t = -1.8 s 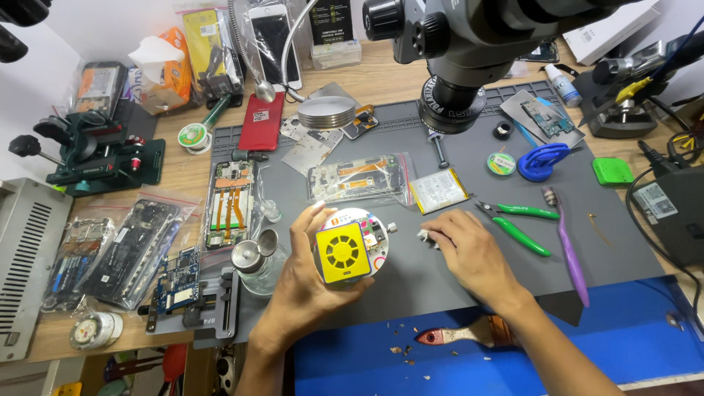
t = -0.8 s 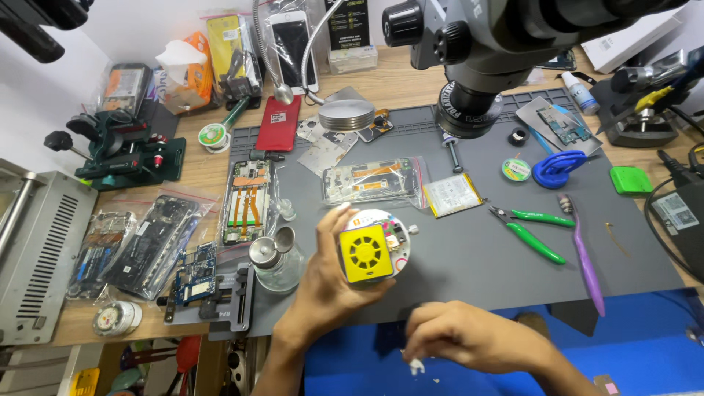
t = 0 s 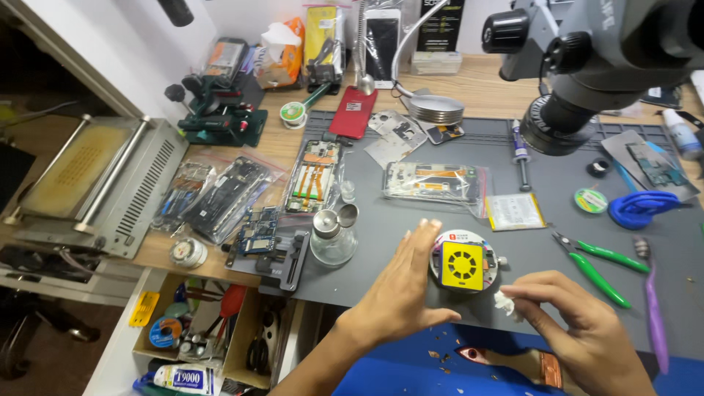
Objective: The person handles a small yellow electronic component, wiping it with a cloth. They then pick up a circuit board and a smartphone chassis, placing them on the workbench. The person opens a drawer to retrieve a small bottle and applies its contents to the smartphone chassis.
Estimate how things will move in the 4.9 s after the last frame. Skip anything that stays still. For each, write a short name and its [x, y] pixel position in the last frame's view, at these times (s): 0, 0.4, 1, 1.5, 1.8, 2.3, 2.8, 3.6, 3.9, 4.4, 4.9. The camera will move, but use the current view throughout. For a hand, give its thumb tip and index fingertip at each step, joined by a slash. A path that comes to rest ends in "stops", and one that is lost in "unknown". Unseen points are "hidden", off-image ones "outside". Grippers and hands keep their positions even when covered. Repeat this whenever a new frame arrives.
small white wipe: [505, 303] [347, 298] [391, 327] hidden hidden hidden hidden [448, 333] hidden hidden hidden
left hand: [456, 321]/[439, 226] [307, 247]/[314, 235] [359, 278]/[366, 262] [401, 262]/[403, 248] [398, 264]/[412, 248] [400, 288]/[408, 281] [386, 275]/[390, 266] [430, 331]/[431, 318] [434, 296]/[420, 238] [451, 303]/[443, 233] [452, 295]/[447, 232]
right hand: [519, 307]/[501, 295] [362, 295]/[346, 289] [403, 328]/[394, 319] [465, 301]/[465, 289] [509, 295]/[505, 282] [527, 280]/[526, 271] [526, 282]/[524, 273] [452, 347]/[449, 331] [484, 336]/[473, 321] [515, 256]/[508, 252] [511, 261]/[510, 289]

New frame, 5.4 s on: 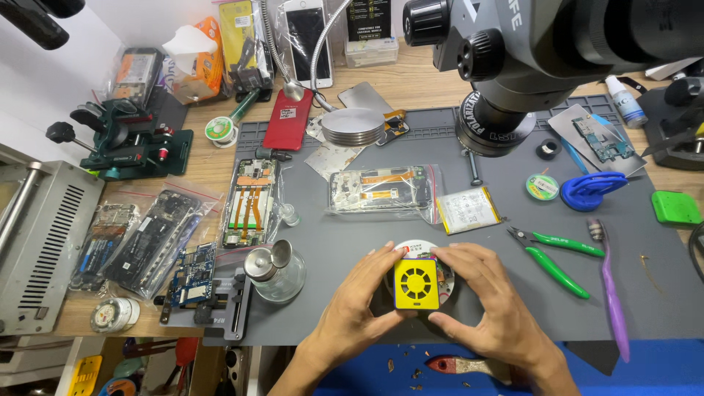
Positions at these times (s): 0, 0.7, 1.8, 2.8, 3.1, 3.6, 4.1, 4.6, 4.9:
yellow square mini fan: [416, 284] [413, 276] [414, 280] [414, 280] [465, 216] [469, 208] stops
left hand: [413, 313]/[399, 251] [412, 311]/[390, 248] [410, 310]/[395, 253] [410, 309]/[395, 252] [410, 302]/[404, 263] [424, 318]/[413, 271] [423, 313]/[416, 274] [415, 293]/[409, 247] [416, 290]/[405, 248]
right hand: [432, 317]/[439, 254] [437, 306]/[438, 244] [433, 312]/[436, 248] [432, 309]/[429, 250] [467, 245]/[493, 197] [471, 247]/[497, 208] [467, 271]/[463, 263] stops

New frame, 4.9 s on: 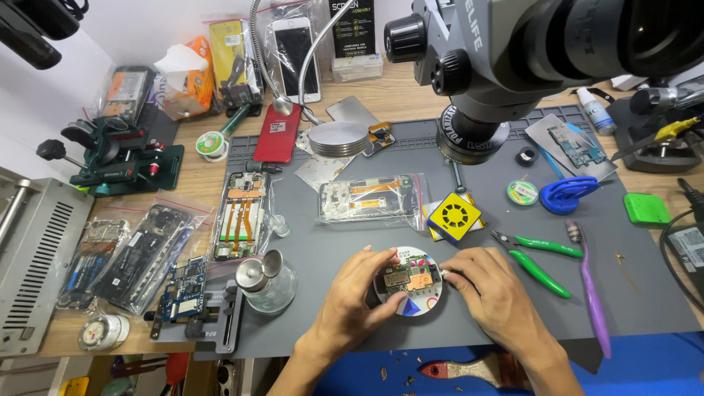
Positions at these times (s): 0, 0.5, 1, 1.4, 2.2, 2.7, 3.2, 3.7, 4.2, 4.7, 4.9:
yellow square mini fan: [454, 218] [454, 218] [454, 218] [454, 218] [454, 218] [454, 218] [449, 215] [432, 172] [405, 146] stops
green phone circuit board: [408, 275] [402, 216] [388, 229] [387, 232] [388, 239] [385, 241] [372, 233] [365, 229] [365, 226] [454, 221] [459, 231]
left hand: [405, 295]/[392, 253] [396, 258]/[344, 186] [363, 237]/[378, 226] [363, 240]/[378, 234] [376, 252]/[384, 239] [367, 243]/[383, 240] [352, 235]/[367, 223] [344, 231]/[356, 220] [342, 232]/[353, 218] [370, 237]/[369, 206] [395, 228]/[401, 193]
right hand: [449, 276]/[444, 268] [416, 224]/[411, 208] [405, 233]/[401, 204] [410, 239]/[405, 206] [407, 247]/[402, 213] [405, 246]/[401, 214] [446, 217]/[457, 188] [418, 187]/[438, 154] [405, 167]/[414, 160] [479, 224]/[475, 222] [484, 238]/[481, 233]

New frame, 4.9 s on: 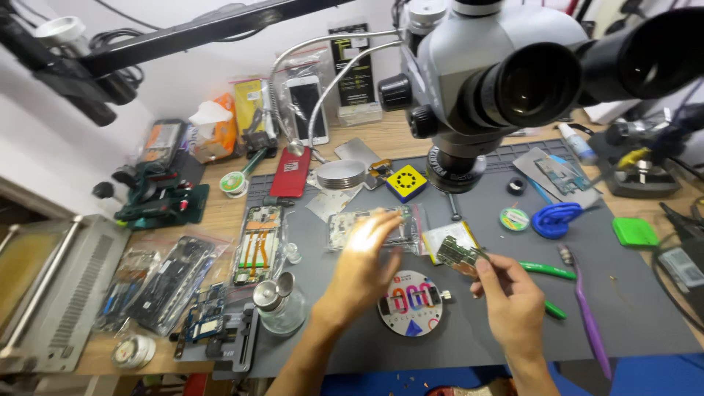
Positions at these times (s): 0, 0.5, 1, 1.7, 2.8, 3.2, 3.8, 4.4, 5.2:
round white circuit board holder: [410, 304] [410, 304] [410, 304] [410, 304] [418, 301] [318, 298] [288, 310] stops
green phone circuit board: [461, 256] [463, 263] [466, 261] [324, 281] [481, 281] [448, 289] [420, 318] stops
glass dispenser bottle with metal lid: [278, 305] [278, 305] [287, 303] [210, 186] [225, 197] stops
smartphone chassis with orange cables: [372, 228] [372, 228] [372, 228] [372, 228] [372, 228] [372, 228] [372, 228] [385, 234] [388, 239]
clear zip bag with phone parts: [376, 230] [376, 230] [376, 230] [376, 230] [376, 230] [376, 230] [376, 230] [388, 234] [391, 238]
left hand: [398, 251]/[403, 219] [302, 303]/[245, 281] [305, 316]/[279, 282] [237, 190]/[199, 192] [438, 339]/[417, 269] [341, 314]/[298, 270] [354, 297]/[327, 259] [390, 262]/[368, 213] [397, 269]/[372, 225]
right hand: [483, 263]/[481, 258] [486, 265]/[488, 262] [487, 260]/[490, 257] [348, 277]/[347, 272] [506, 285]/[505, 279] [472, 290]/[467, 279] [434, 301]/[426, 298] [422, 230]/[426, 229] [423, 231]/[419, 222]

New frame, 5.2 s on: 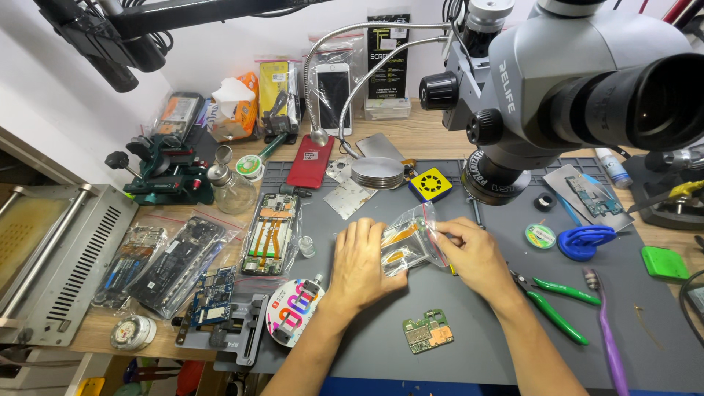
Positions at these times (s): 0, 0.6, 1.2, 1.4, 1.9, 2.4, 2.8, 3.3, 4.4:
smartphone chassis with orange cables: [398, 244] [400, 243] [411, 238] [426, 231] [461, 212] [481, 217] [416, 276] [390, 306] [395, 306]
clear zip bag with phone parts: [401, 244] [404, 242] [403, 240] [398, 233] [391, 223] [374, 230] stops
left hand: [407, 277]/[384, 229] [405, 278]/[387, 227] [397, 275]/[382, 215] [396, 269]/[376, 206] [393, 259]/[363, 205] [402, 249]/[366, 200] [409, 292]/[406, 264] [390, 305]/[391, 275] [395, 307]/[394, 274]
right hand: [437, 239]/[432, 229] [434, 238]/[432, 220] [451, 224]/[447, 218] [473, 214]/[469, 208] [515, 213]/[510, 208] [537, 227]/[531, 222] [458, 312]/[466, 290] [429, 272]/[421, 265] [401, 268]/[403, 269]

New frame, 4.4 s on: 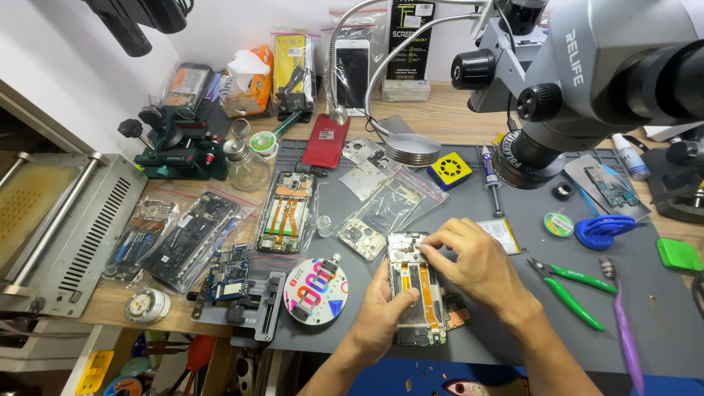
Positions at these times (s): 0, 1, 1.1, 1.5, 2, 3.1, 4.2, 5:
smartphone chassis with orange cables: [416, 287] [482, 273] [506, 270] hidden hidden hidden hidden hidden
left hand: [419, 287]/[417, 255] [465, 296]/[460, 262] [471, 308]/[461, 274] outside/[434, 364] outside outside outside outside
right hand: [425, 249]/[427, 250] [487, 314]/[518, 267] [500, 310]/[535, 265] unknown

